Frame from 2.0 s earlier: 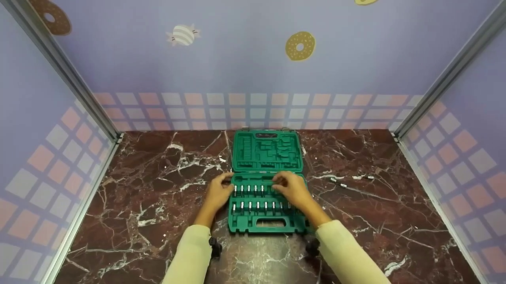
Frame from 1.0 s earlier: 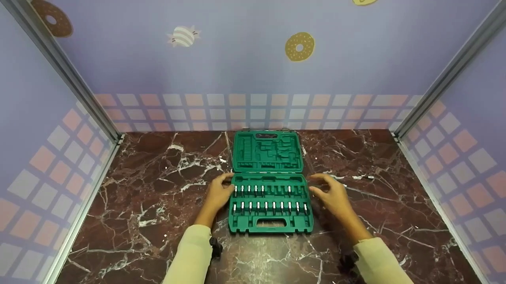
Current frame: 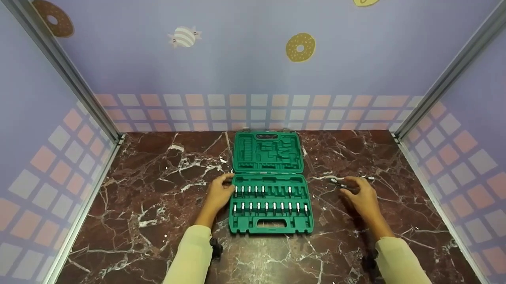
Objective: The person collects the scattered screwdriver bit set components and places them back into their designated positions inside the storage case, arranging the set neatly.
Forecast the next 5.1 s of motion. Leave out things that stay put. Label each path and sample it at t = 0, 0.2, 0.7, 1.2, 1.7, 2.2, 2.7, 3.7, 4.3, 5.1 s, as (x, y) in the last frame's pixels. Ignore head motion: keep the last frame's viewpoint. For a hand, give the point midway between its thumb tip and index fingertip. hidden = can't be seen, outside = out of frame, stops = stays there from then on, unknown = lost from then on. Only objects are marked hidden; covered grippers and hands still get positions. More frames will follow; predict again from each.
silver and black socket bit: (342, 186) (342, 186) (343, 186) (344, 187) (345, 186) (334, 187) (317, 186) (281, 188) (271, 188) (269, 190)
right hand: (340, 181) (341, 181) (340, 182) (341, 182) (341, 182) (330, 183) (313, 183) (279, 185) (268, 184) (265, 183)

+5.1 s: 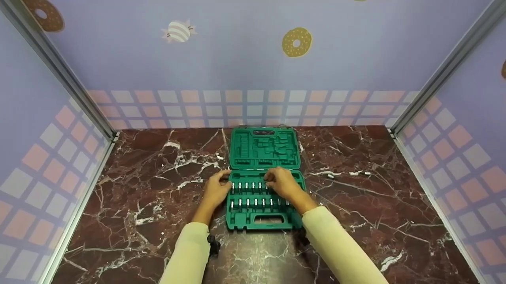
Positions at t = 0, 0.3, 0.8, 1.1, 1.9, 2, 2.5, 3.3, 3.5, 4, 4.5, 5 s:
silver and black socket bit: (332, 177) (332, 177) (332, 177) (332, 177) (332, 177) (332, 177) (332, 177) (332, 177) (332, 176) (331, 177) (329, 179) (321, 179)
right hand: (262, 179) (262, 178) (262, 178) (265, 179) (293, 170) (298, 169) (321, 171) (327, 172) (326, 172) (327, 173) (324, 174) (317, 175)

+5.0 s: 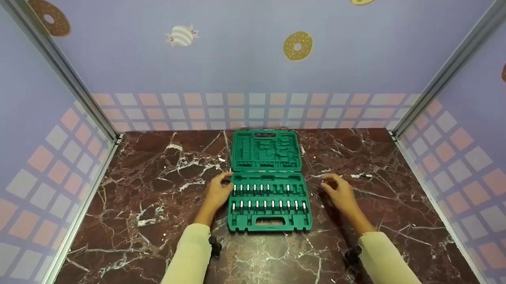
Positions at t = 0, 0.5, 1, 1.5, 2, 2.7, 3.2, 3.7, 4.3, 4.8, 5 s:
silver and black socket bit: (323, 181) (309, 183) (295, 183) (282, 185) (276, 187) stops
right hand: (318, 178) (305, 180) (290, 180) (278, 183) (271, 182) (272, 180) (273, 181) (272, 181) (287, 180) (312, 177) (324, 176)

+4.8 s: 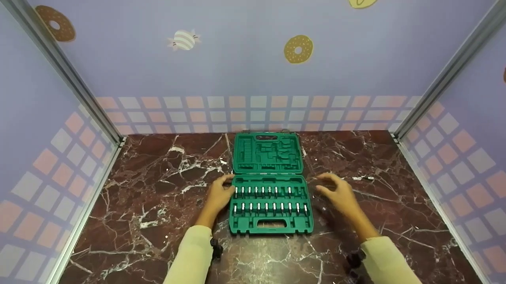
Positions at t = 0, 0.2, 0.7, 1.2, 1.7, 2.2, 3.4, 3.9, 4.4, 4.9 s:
silver and black socket bit: (368, 178) (368, 178) (368, 178) (368, 178) (370, 179) (370, 179) (366, 178) (358, 181) (344, 184) (328, 187)
right hand: (314, 179) (325, 178) (350, 176) (363, 175) (364, 173) (364, 175) (363, 176) (354, 179) (339, 180) (322, 183)

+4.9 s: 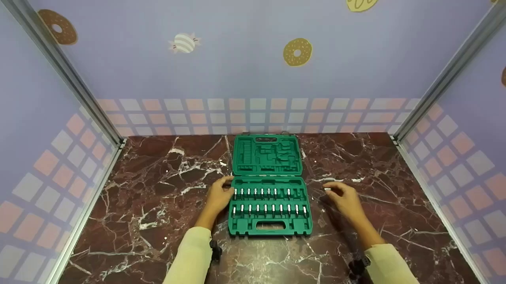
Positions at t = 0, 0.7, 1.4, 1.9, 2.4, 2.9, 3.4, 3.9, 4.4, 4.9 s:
silver and black socket bit: (327, 189) (300, 190) (283, 191) stops
left hand: (232, 179) (232, 179) (232, 179) (232, 179) (232, 179) (232, 179) (228, 168) (231, 160) stops
right hand: (321, 185) (297, 187) (280, 187) (278, 187) (279, 185) (279, 184) (292, 167) (298, 161) stops

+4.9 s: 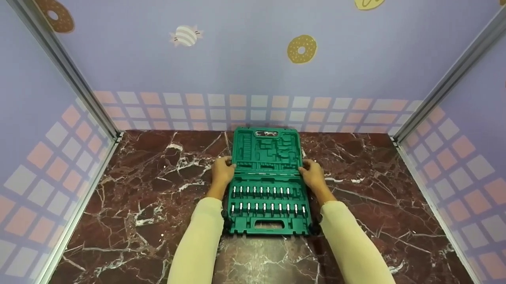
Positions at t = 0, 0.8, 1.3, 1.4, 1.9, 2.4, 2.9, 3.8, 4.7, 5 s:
left hand: (232, 157) (231, 151) (231, 146) (231, 144) (231, 136) (231, 136) (230, 140) (234, 144) (233, 159) (234, 164)
right hand: (298, 160) (300, 153) (304, 145) (305, 143) (310, 136) (313, 139) (314, 144) (318, 149) (319, 166) (318, 171)

